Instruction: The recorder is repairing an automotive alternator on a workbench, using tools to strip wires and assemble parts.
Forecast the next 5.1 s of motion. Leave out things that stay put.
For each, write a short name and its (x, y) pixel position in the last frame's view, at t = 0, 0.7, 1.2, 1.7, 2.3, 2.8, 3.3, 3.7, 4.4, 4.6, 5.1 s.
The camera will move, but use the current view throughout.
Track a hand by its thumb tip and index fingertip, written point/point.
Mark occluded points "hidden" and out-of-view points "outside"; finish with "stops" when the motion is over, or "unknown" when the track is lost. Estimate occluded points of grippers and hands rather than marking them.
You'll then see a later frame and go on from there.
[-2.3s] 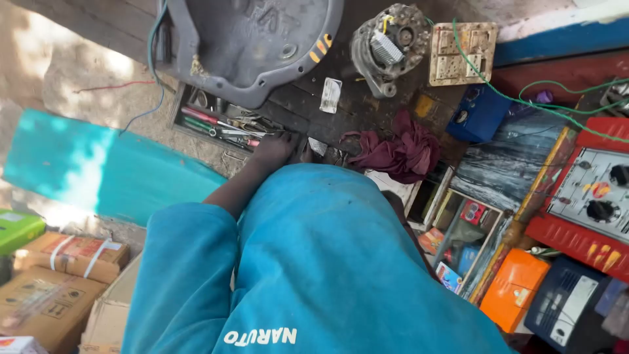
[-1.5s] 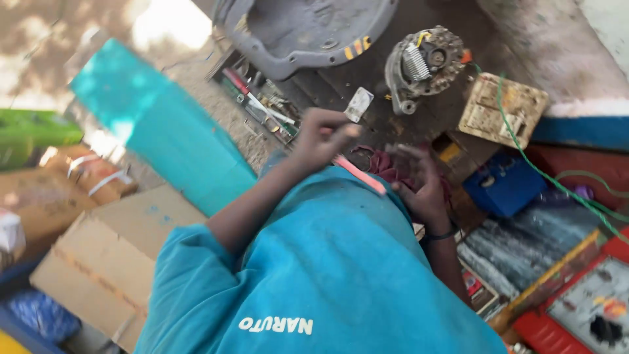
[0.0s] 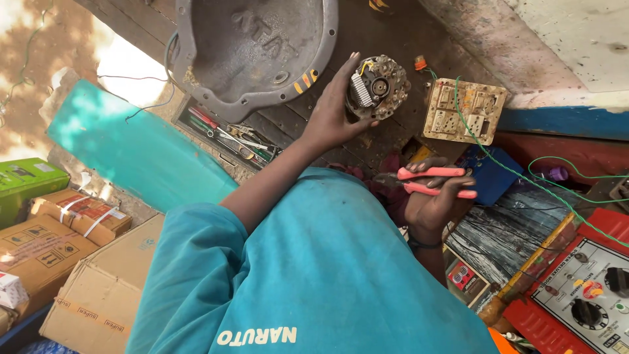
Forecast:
red-handled pliers: (425, 181) (432, 70) (409, 58) (398, 59) (412, 64) (395, 61) (399, 69) (433, 63) (424, 63) (415, 63) (403, 63)
left hand: (374, 122)/(351, 54) (377, 114)/(349, 62) (380, 112)/(351, 62) (381, 112)/(351, 66) (384, 113)/(354, 68) (382, 112)/(353, 67) (382, 111)/(354, 66) (380, 117)/(361, 66) (383, 112)/(357, 68) stops
right hand: (467, 181)/(434, 181) (501, 69)/(454, 48) (467, 49)/(433, 44) (438, 51)/(425, 52) (451, 61)/(463, 26) (415, 45)/(446, 9) (425, 43)/(415, 48) (503, 35)/(474, 21) (512, 69)/(465, 44) (488, 75)/(448, 54) (470, 57)/(451, 27)

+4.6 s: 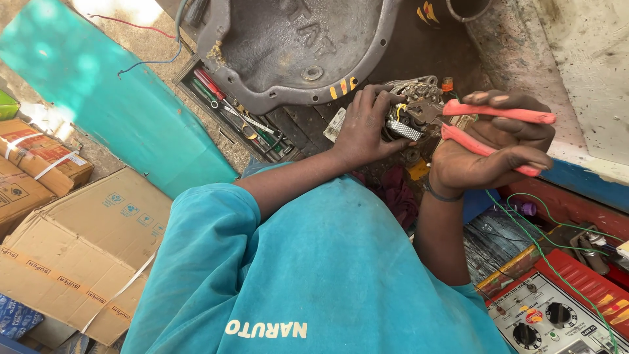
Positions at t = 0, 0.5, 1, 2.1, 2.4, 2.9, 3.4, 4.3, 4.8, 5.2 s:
red-handled pliers: (472, 123) (465, 124) (463, 123) (501, 134) (497, 152) (467, 142) (468, 152) (511, 140) (477, 175) (508, 140)
metal alternator: (413, 110) (413, 109) (414, 109) (418, 114) (428, 110) (423, 123) (424, 143) (419, 136) (430, 149) (424, 142)
left hand: (411, 143)/(399, 95) (411, 143)/(399, 95) (408, 142)/(401, 95) (392, 81)/(395, 62) (377, 100)/(380, 85) (326, 98)/(342, 69) (312, 76)/(332, 56) (325, 125)/(332, 104) (362, 120)/(363, 103) (351, 121)/(351, 104)
right hand: (541, 162)/(505, 125) (539, 149)/(521, 106) (539, 125)/(510, 113) (577, 141)/(542, 131) (555, 164)/(523, 144) (512, 144)/(485, 122) (505, 147)/(484, 126) (584, 136)/(545, 130) (514, 182)/(493, 155) (553, 128)/(532, 118)

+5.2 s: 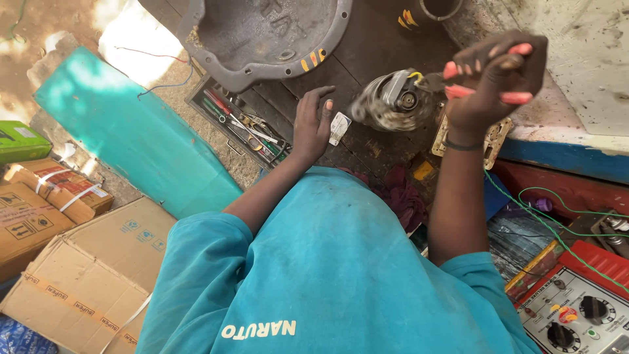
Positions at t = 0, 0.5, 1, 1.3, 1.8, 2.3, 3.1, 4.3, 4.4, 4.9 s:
red-handled pliers: (474, 83) (437, 112) (470, 99) (433, 122) (463, 111) (438, 95) (456, 89) (486, 112) (483, 104) (471, 91)
metal alternator: (395, 101) (395, 98) (397, 101) (393, 102) (395, 105) (394, 113) (397, 107) (405, 108) stops
left hand: (331, 102)/(331, 89) (338, 104)/(339, 85) (338, 104)/(339, 84) (338, 107)/(340, 88) (339, 108)/(341, 86) (344, 114)/(343, 88) (346, 113)/(344, 85) (400, 115)/(402, 88) stops
right hand: (510, 58)/(493, 58) (452, 91)/(443, 95) (493, 93)/(489, 71) (443, 100)/(441, 107) (486, 99)/(475, 92) (439, 64)/(443, 69) (468, 57)/(466, 60) (572, 118)/(540, 94) (573, 119)/(541, 75) (541, 97)/(505, 76)

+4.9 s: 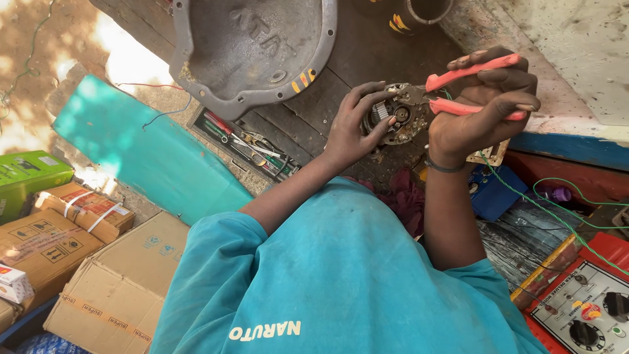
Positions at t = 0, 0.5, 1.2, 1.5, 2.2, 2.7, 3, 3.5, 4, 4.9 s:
red-handled pliers: (455, 93) (457, 94) (458, 134) (451, 137) (428, 136) (437, 120) (435, 110) (425, 114) (429, 103) (443, 142)
left hand: (393, 121)/(390, 92) (391, 124)/(387, 90) (371, 115)/(364, 82) (365, 113)/(361, 84) (370, 122)/(357, 86) (385, 126)/(370, 85) (388, 126)/(371, 85) (388, 139)/(368, 89) (370, 74)/(396, 64) (348, 85)/(355, 82)
right hand: (524, 95)/(488, 75) (488, 88)/(489, 61) (488, 116)/(482, 118) (477, 130)/(470, 123) (419, 126)/(437, 120) (478, 117)/(469, 101) (498, 105)/(476, 92) (462, 101)/(452, 101) (467, 101)/(452, 88) (479, 143)/(465, 130)

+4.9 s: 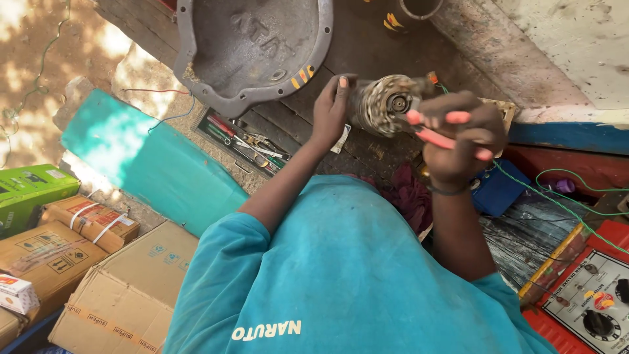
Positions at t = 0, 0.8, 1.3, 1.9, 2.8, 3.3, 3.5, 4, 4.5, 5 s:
red-handled pliers: (437, 128) (460, 111) (434, 104) (467, 98) (454, 96) (428, 130) (427, 104) (455, 119) (430, 116) (433, 101)
left hand: (344, 81)/(352, 78) (350, 88)/(352, 71) (349, 90)/(346, 67) (353, 95)/(348, 67) (350, 97)/(345, 71) (354, 99)/(347, 70) (355, 103)/(350, 73) (362, 107)/(357, 79) (375, 111)/(375, 80) (377, 112)/(382, 80)
right hand: (473, 125)/(459, 115) (504, 99)/(477, 98) (468, 90)/(451, 92) (518, 87)/(493, 89) (491, 85)/(468, 86) (455, 131)/(436, 125) (451, 97)/(430, 106) (494, 106)/(460, 108) (469, 111)/(443, 108) (490, 86)/(435, 112)

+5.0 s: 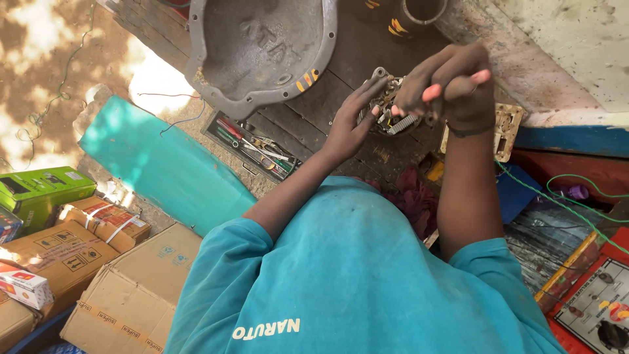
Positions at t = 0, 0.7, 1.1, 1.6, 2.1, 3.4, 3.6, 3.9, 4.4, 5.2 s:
red-handled pliers: (432, 96) (414, 91) (424, 93) (420, 89) (431, 59) (416, 82) (436, 78) (446, 106) (439, 125) (426, 124)
metal alternator: (395, 105) (388, 98) (385, 99) (388, 100) (396, 99) (381, 113) (383, 107) (383, 108) (389, 105) (390, 106)
left hand: (380, 111)/(384, 80) (396, 114)/(404, 97) (386, 123)/(391, 96) (391, 144)/(372, 91) (395, 115)/(378, 68) (351, 100)/(350, 73) (352, 101)/(351, 73) (357, 104)/(352, 75) (368, 97)/(374, 75) (388, 120)/(382, 76)
right hand: (488, 79)/(436, 108) (385, 98)/(412, 61) (442, 74)/(426, 77) (414, 98)/(410, 92) (431, 23)/(432, 31) (389, 74)/(398, 69) (432, 46)/(437, 50) (446, 85)/(453, 89) (432, 126)/(436, 117) (416, 115)/(423, 113)

